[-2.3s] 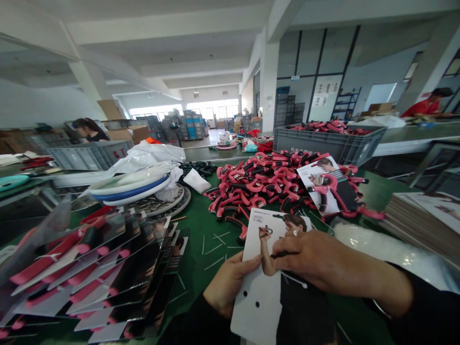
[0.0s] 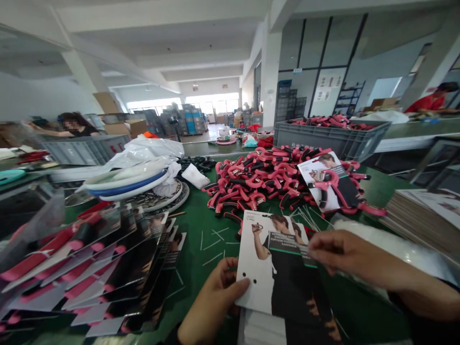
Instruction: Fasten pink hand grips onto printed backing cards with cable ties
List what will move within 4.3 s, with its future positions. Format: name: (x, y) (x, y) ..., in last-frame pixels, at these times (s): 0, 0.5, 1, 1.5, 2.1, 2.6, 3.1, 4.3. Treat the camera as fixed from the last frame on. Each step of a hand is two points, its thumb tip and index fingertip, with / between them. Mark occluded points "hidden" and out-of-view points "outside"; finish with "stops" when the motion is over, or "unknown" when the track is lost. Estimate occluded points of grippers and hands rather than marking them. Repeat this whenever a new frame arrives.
white cable tie: hidden (275, 270) (283, 275) (284, 274) (284, 274) (284, 273) (281, 268) (284, 257)
white cable tie: (295, 246) (297, 312) (294, 299) (288, 295) (291, 294) (289, 293) (276, 295) (293, 283)
left hand: (252, 277)/(243, 267) (255, 294)/(242, 274) (258, 303)/(246, 277) (260, 298)/(247, 275) (260, 296)/(247, 276) (260, 295)/(246, 274) (261, 288)/(247, 272) (258, 269)/(245, 263)
right hand: (310, 249)/(312, 258) (320, 316)/(341, 336) (316, 307)/(330, 327) (309, 307)/(323, 329) (319, 300)/(330, 320) (313, 298)/(328, 320) (299, 297)/(317, 320) (324, 291)/(306, 284)

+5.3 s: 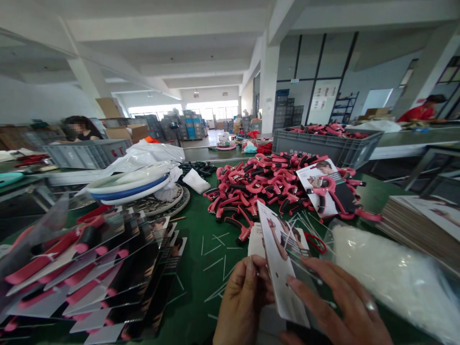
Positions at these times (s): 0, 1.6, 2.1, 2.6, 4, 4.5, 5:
printed backing card: (282, 264) (294, 255) (280, 267) (266, 266) (278, 264) (274, 260) (265, 255)
pink and black hand grip: hidden hidden hidden hidden (297, 199) (317, 208) (287, 215)
white cable tie: (289, 236) hidden hidden hidden (278, 264) hidden hidden
white cable tie: (305, 271) (299, 292) (292, 287) hidden hidden hidden hidden
left hand: (253, 261)/(263, 264) (300, 277)/(301, 287) (278, 281)/(263, 263) (263, 288)/(255, 258) unknown
right hand: (296, 318)/(293, 283) (319, 299)/(310, 278) (319, 300)/(290, 275) (275, 277)/(269, 278) (298, 192)/(301, 190) (328, 199)/(325, 202) unknown

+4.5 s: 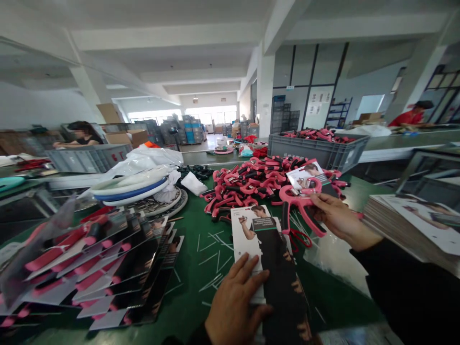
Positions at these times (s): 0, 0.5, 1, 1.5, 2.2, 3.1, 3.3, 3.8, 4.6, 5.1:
printed backing card: (264, 254) (256, 249) (234, 236) (236, 241) (225, 228) (225, 228) (225, 228) (224, 238) stops
pink and black hand grip: (300, 205) (275, 212) (255, 218) (249, 218) (237, 219) (225, 233) (225, 241) (228, 244) stops
left hand: (267, 308)/(267, 272) (230, 256)/(232, 247) (221, 242)/(215, 229) (214, 260)/(218, 266) (230, 224)/(226, 218) (211, 228)/(219, 235) (195, 234)/(190, 243) (211, 253)/(216, 257) (230, 223)/(234, 223) (226, 224)/(235, 223)

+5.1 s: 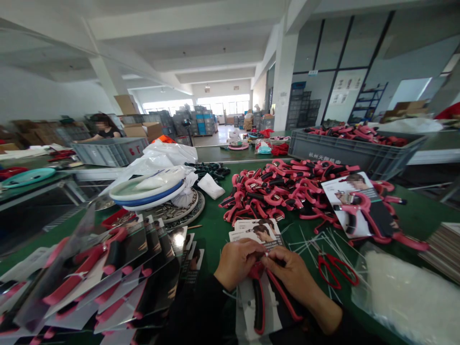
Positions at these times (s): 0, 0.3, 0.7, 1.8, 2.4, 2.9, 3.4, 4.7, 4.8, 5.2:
white cable tie: (264, 253) (263, 253) (264, 253) (270, 250) (267, 261) (269, 277) (271, 268) (275, 281) hidden hidden
left hand: (257, 253)/(268, 253) (257, 253)/(268, 254) (262, 256)/(269, 253) (266, 267)/(271, 262) (267, 264)/(267, 269) (268, 289)/(270, 265) (269, 272)/(273, 258) (274, 285)/(280, 277) (273, 285)/(277, 279) (273, 283)/(274, 280)
right hand: (263, 257)/(268, 270) (260, 257)/(268, 271) (264, 258)/(269, 259) (274, 261)/(272, 266) (271, 264)/(267, 268) (279, 287)/(271, 289) (282, 309)/(273, 308) (280, 293)/(278, 304) (280, 287)/(279, 298) (279, 291)/(284, 306)

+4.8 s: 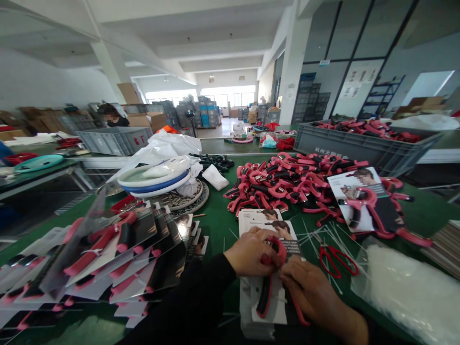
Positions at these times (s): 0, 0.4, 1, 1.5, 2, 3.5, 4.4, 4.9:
pink and black hand grip: (275, 268) (274, 268) (274, 269) (275, 281) (279, 283) (278, 275) (272, 269) (272, 268)
white cable tie: hidden hidden hidden hidden hidden (263, 296) (273, 282) (271, 285)
left hand: (276, 270)/(280, 265) (276, 268)/(277, 266) (278, 267)/(278, 263) (278, 264)/(284, 264) (279, 269)/(280, 265) (261, 302)/(265, 300) (259, 289)/(267, 279) (253, 290)/(264, 282)
right hand: (283, 271)/(282, 281) (282, 274)/(287, 288) (282, 279)/(284, 290) (288, 284)/(285, 293) (294, 287)/(290, 295) (306, 302)/(292, 302) (273, 285)/(274, 289) (272, 287)/(274, 290)

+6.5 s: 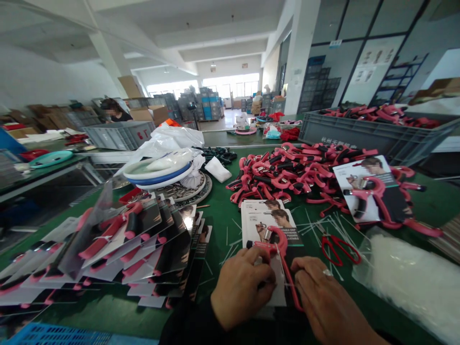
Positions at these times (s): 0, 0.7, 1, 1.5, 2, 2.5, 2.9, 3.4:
printed backing card: (275, 257) (284, 260) (284, 260) (283, 260) (275, 259) (274, 250) (272, 250) (270, 250)
pink and black hand grip: (277, 255) (281, 257) (283, 258) (283, 257) (276, 247) (276, 248) (274, 248) (271, 247)
white cable tie: (282, 267) (276, 271) (277, 273) (279, 272) (283, 257) hidden hidden hidden
left hand: (271, 285)/(274, 282) (262, 278)/(276, 270) (270, 282)/(279, 274) (272, 280)/(277, 276) (275, 275)/(277, 257) (277, 245)/(279, 243) (275, 247)/(276, 244) (274, 242)/(273, 238)
right hand: (303, 287)/(287, 282) (283, 279)/(276, 285) (281, 277)/(284, 290) (286, 275)/(284, 284) (297, 292)/(286, 294) (286, 254)/(284, 256) (287, 261)/(284, 260) (285, 260)/(271, 254)

